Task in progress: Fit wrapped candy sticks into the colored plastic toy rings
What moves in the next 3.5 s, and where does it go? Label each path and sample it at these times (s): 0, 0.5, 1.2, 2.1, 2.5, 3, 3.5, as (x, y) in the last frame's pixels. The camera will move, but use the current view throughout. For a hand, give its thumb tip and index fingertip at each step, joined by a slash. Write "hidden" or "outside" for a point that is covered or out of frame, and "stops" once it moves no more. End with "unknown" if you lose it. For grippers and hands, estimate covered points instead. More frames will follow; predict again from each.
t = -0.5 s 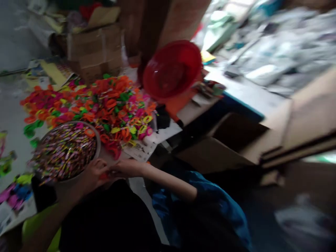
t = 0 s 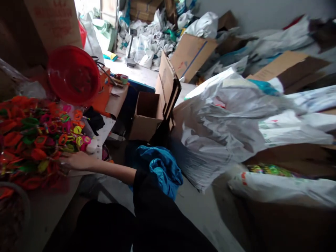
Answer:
orange plastic toy ring: (30, 234) (15, 215) outside outside outside outside outside
right hand: (65, 162)/(61, 165) (30, 203)/(30, 201) outside outside outside outside outside

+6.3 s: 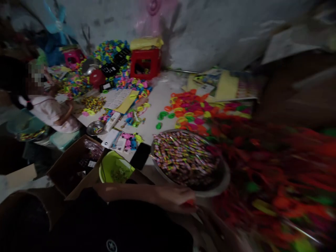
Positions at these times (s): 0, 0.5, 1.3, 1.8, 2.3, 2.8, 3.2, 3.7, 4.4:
pink plastic toy ring: (225, 145) (225, 145) (235, 142) (232, 157) (215, 180) (216, 183) (217, 186) (221, 190) (201, 194)
wrapped candy stick: hidden hidden hidden (216, 168) (250, 195) (245, 206) (248, 206) (244, 204) (228, 206)
left hand: (194, 215)/(191, 205) (196, 172)/(194, 171) (238, 140)/(233, 141) (241, 164)/(225, 157) (226, 191)/(212, 178) (223, 191)/(212, 181) (221, 192)/(221, 184) (227, 198)/(229, 191) (210, 202)/(202, 197)
right hand: (204, 223)/(190, 214) (301, 215)/(301, 206) (208, 164)/(205, 159) (209, 169)/(208, 165) (245, 198)/(240, 183) (243, 214)/(243, 202) (254, 218)/(246, 201) (250, 217)/(242, 201) (224, 207)/(217, 200)

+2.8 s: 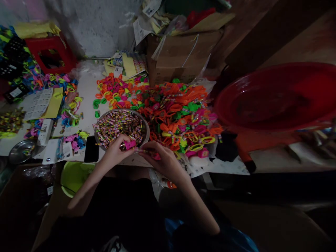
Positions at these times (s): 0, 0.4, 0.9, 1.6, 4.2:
pink plastic toy ring: (130, 145) (132, 146) (133, 148) (135, 156) hidden
orange-labeled drink bottle: (168, 183) (168, 183) (168, 183) hidden (154, 212)
left hand: (135, 147)/(129, 145) (135, 149)/(133, 144) (137, 150)/(136, 145) (137, 159)/(133, 158) unknown
right hand: (141, 155)/(140, 148) (145, 154)/(138, 147) (145, 155)/(139, 148) (140, 157)/(137, 155) (159, 200)/(162, 199)

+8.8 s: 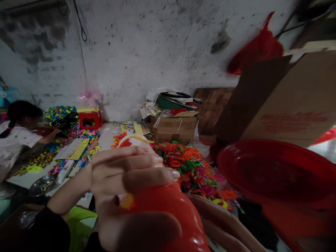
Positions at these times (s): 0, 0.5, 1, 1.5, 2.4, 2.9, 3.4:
orange-labeled drink bottle: (155, 200) (144, 226) (130, 236) (129, 243) outside (131, 227) (132, 249)
orange bottle cap: hidden hidden (145, 219) (140, 222) (133, 236) (140, 207) (139, 231)
left hand: (179, 235)/(175, 228) (136, 227)/(149, 202) outside/(135, 219) outside/(135, 226) outside/(133, 237) outside/(134, 215) outside/(139, 246)

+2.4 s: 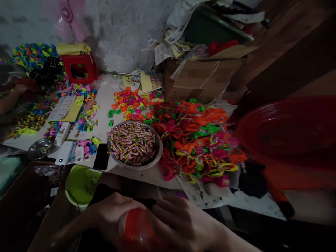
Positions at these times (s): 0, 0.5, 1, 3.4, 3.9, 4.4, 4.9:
orange-labeled drink bottle: (134, 227) (138, 199) (139, 217) hidden hidden (167, 225) hidden
orange bottle cap: (147, 231) (154, 193) (151, 218) hidden hidden (175, 229) hidden
left hand: (135, 251)/(139, 203) (141, 224)/(140, 185) outside/(145, 209) unknown
right hand: (145, 242)/(148, 224) (149, 188)/(151, 191) (156, 215)/(155, 217) unknown

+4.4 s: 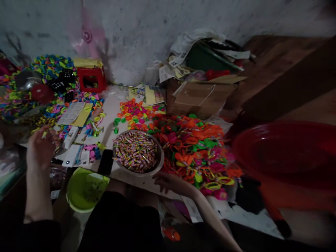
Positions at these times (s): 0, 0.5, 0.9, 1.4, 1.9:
left hand: (40, 129)/(56, 125) (119, 135)/(117, 126) (122, 133)/(127, 128) (137, 133)/(142, 130) (132, 132)/(134, 124)
right hand: (155, 183)/(152, 181) (140, 132)/(140, 131) (148, 129)/(147, 128) (145, 133)/(144, 127) (141, 130)/(142, 121)

